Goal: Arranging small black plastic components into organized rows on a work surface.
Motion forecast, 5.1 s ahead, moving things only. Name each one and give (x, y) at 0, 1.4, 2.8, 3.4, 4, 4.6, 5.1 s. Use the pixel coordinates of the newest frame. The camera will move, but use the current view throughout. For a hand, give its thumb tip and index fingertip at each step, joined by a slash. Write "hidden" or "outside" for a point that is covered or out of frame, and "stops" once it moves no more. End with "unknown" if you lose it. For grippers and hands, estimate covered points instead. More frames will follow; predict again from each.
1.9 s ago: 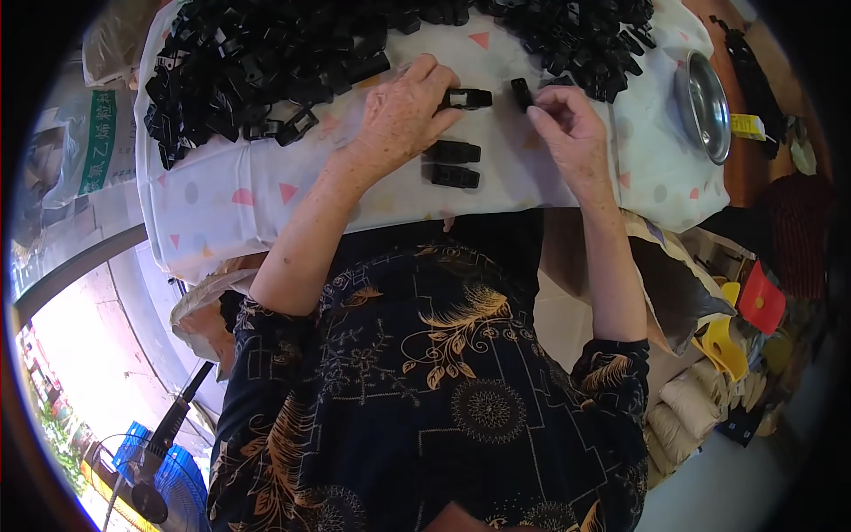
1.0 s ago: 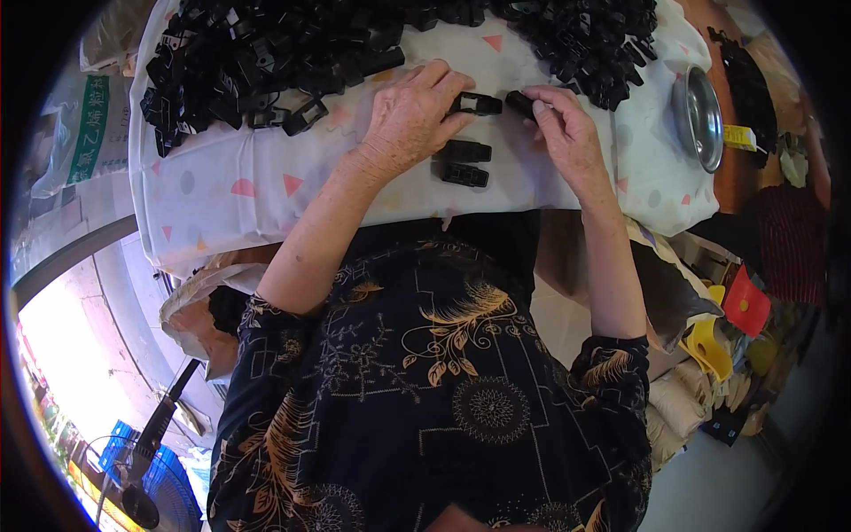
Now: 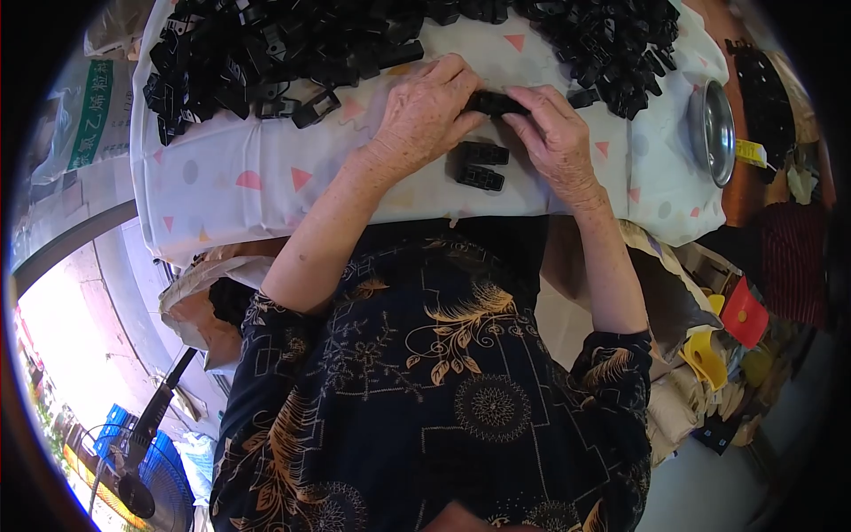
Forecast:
black plastic clip frame: (489, 102) (513, 144) stops
black plastic clip frame: (402, 53) (429, 64) (514, 101) (505, 97) (501, 96) (544, 126) (544, 126)
black plastic insert: (582, 98) (570, 97) (556, 108) (526, 101) hidden hidden hidden
black plastic clip frame: hidden hidden hidden hidden hidden (422, 43) (528, 67)
left hand: (477, 116)/(475, 88) (405, 53)/(410, 43) (488, 111)/(493, 85) (483, 111)/(487, 87) (486, 117)/(486, 88) (394, 55)/(394, 43) (491, 70)/(501, 60)
right hand: (510, 119)/(511, 91) (569, 100)/(570, 79) (556, 120)/(559, 99) (533, 114)/(530, 92) (518, 125)/(505, 97) (567, 70)/(584, 59) (561, 90)/(557, 67)

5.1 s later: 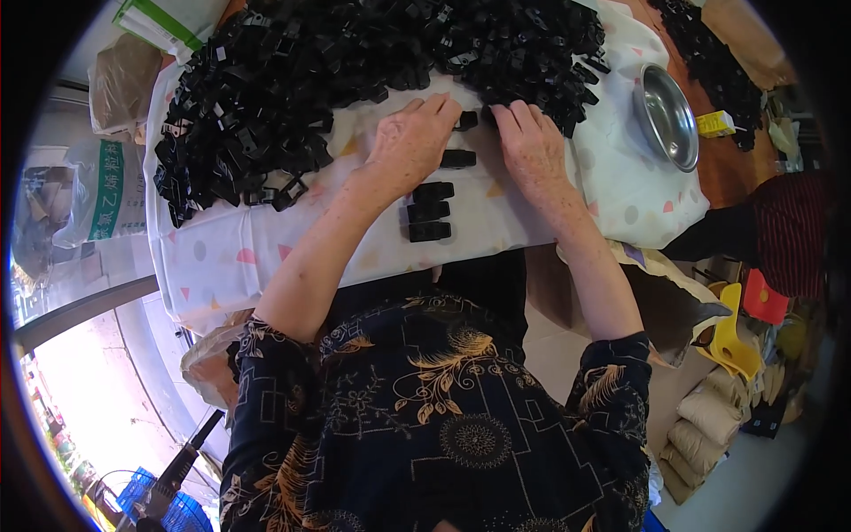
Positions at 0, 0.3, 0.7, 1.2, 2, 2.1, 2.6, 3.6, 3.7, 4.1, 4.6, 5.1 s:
black plastic clip frame: (464, 120) (461, 133) (468, 132) (454, 134) (466, 164) stops
black plastic insert: (492, 116) (496, 141) (510, 144) (472, 139) hidden hidden hidden hidden hidden hidden hidden hidden
black plastic clip frame: hidden hidden hidden hidden hidden hidden hidden hidden (407, 72) (449, 123) (461, 134) (447, 131)
black plastic insert: hidden hidden hidden hidden hidden hidden (512, 132) (501, 136) (499, 136) (476, 142) (500, 137) (463, 131)
left hand: (439, 131)/(445, 119) (444, 144)/(442, 122) (458, 146)/(452, 122) (455, 152)/(455, 127) (415, 103)/(423, 88) (414, 90)/(425, 76) (419, 111)/(440, 100) (382, 85)/(385, 76) (398, 93)/(402, 86) (424, 125)/(441, 106) (449, 144)/(454, 118) (443, 146)/(445, 123)
right hand: (508, 131)/(497, 111) (503, 148)/(505, 132) (512, 155)/(513, 136) (490, 149)/(478, 130) (518, 97)/(518, 75) (519, 98)/(517, 78) (525, 150)/(504, 135) (506, 148)/(503, 130) (505, 149)/(503, 131) (486, 150)/(476, 131) (506, 150)/(505, 129) (474, 142)/(461, 127)

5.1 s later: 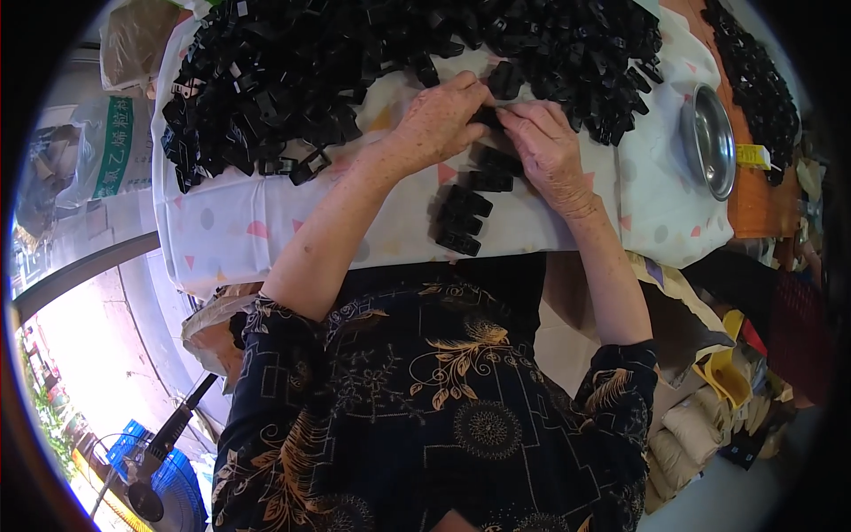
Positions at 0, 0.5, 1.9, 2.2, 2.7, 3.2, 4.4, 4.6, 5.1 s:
black plastic clip frame: (488, 117) (491, 116) (508, 129) (508, 129) (508, 129) (508, 129) hidden hidden hidden
black plastic clip frame: hidden hidden (433, 67) (441, 79) (436, 100) (504, 99) (496, 116) (501, 118) hidden
black plastic insert: hidden hidden (533, 66) (511, 66) (519, 82) (544, 94) hidden hidden hidden
left hand: (479, 129)/(484, 105) (482, 122)/(486, 99) (421, 60)/(426, 41) (430, 84)/(432, 65) (444, 115)/(418, 104) (495, 116)/(495, 90) (494, 223)/(498, 174) (487, 206)/(487, 167) (478, 156)/(461, 123)
right hand: (512, 130)/(502, 113) (527, 129)/(504, 109) (548, 77)/(537, 53) (528, 75)/(509, 53) (519, 97)/(523, 77) (553, 105)/(547, 80) (528, 175)/(482, 129) (517, 178)/(484, 128) (510, 140)/(511, 120)

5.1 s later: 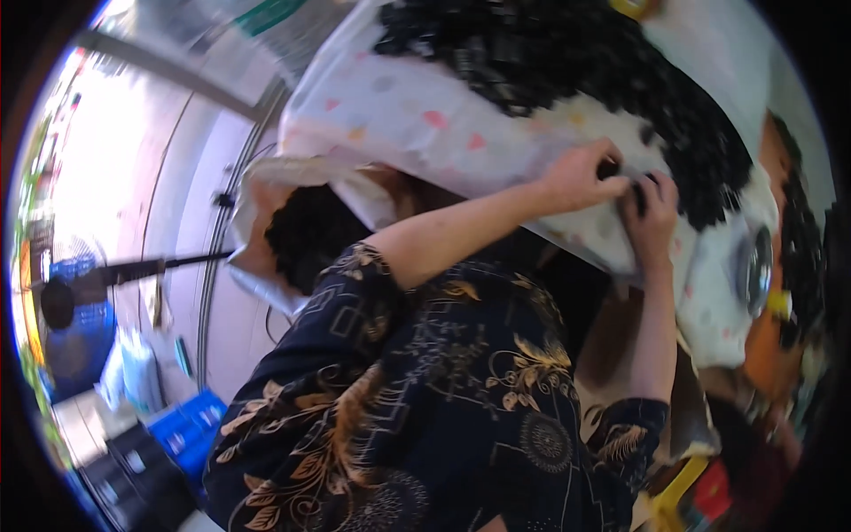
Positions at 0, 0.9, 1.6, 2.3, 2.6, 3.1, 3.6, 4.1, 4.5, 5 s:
black plastic clip frame: hidden hidden (570, 123) (613, 175) (624, 176) (618, 171) (620, 190) (630, 194) stops
black plastic insert: hidden hidden (653, 138) (622, 152) (632, 190) (600, 192) hidden hidden hidden hidden
black plastic clip frame: hidden hidden hidden (545, 115) (545, 115) (545, 115) (545, 115) (559, 136) (633, 158) (620, 168)
left hand: (622, 184)/(615, 159) (422, 186)/(415, 164) (523, 146)/(530, 137) (579, 185)/(595, 174) (580, 186)/(594, 172) (580, 194)/(592, 176) (579, 203)/(591, 181) (534, 149)/(536, 129) (593, 179)/(609, 166) (583, 178)/(596, 158)
right hand: (634, 193)/(643, 178) (437, 199)/(434, 185) (648, 142)/(658, 133) (623, 163)/(623, 141) (630, 199)/(636, 182) (603, 209)/(607, 187) (623, 214)/(632, 190) (678, 211)/(677, 192) (672, 200)/(675, 190) (635, 210)/(640, 194)

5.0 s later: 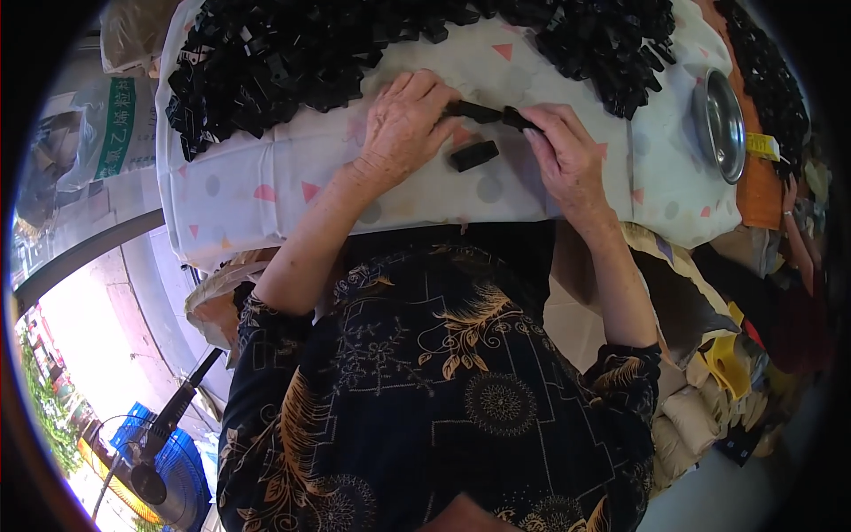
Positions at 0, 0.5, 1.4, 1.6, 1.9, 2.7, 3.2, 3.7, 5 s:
black plastic insert: (520, 120) (507, 108) (484, 124) hidden hidden hidden hidden hidden hidden
black plastic clip frame: hidden hidden hidden hidden hidden (477, 61) (489, 67) (491, 88) (491, 91)
black plastic insert: hidden hidden hidden hidden hidden (565, 80) (519, 105) hidden (505, 88)
left hand: (450, 125)/(452, 98) (465, 129)/(475, 101) (465, 141)/(469, 113) (465, 138)/(470, 111) (435, 59)/(431, 35) (447, 79)/(447, 68) (468, 79)/(484, 54) (472, 89)/(491, 73) (479, 95)/(475, 66)
right hand: (527, 132)/(524, 113) (514, 122)/(508, 100) (505, 136)/(492, 117) (504, 139)/(489, 120) (550, 85)/(551, 62) (565, 96)/(558, 83) (560, 91)/(547, 75) (543, 122)/(523, 105) (515, 91)/(509, 67)

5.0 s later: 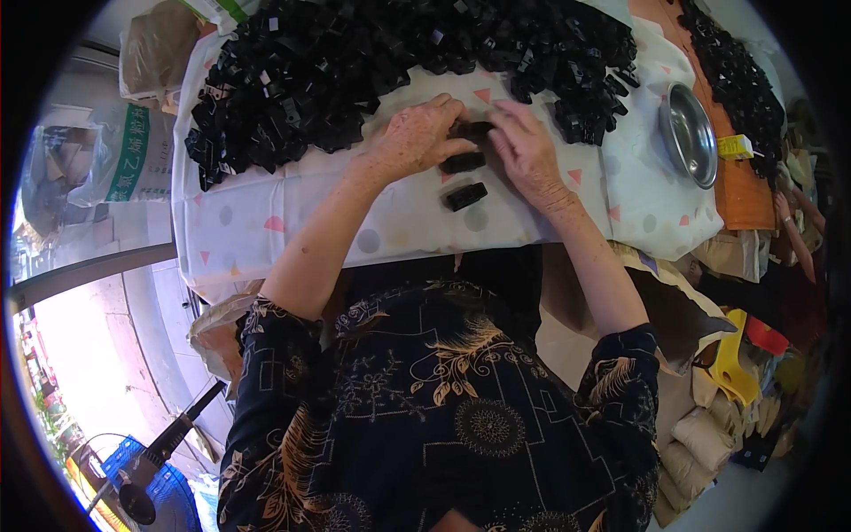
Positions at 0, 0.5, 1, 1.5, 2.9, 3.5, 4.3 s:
black plastic clip frame: hidden hidden (461, 75) (494, 95) (480, 106) (474, 107) (473, 147)
black plastic insert: hidden (514, 111) (504, 123) (519, 115) (508, 102) (484, 109) hidden
left hand: (464, 138)/(459, 112) (449, 91)/(450, 79) (453, 90)/(446, 80) (464, 92)/(466, 81) (463, 110)/(478, 94) (469, 117)/(474, 96) (420, 123)/(412, 107)
right hand: (496, 132)/(489, 110) (519, 130)/(508, 111) (515, 137)/(507, 121) (522, 124)/(520, 106) (515, 115)/(512, 95) (500, 124)/(487, 105) (449, 66)/(450, 48)

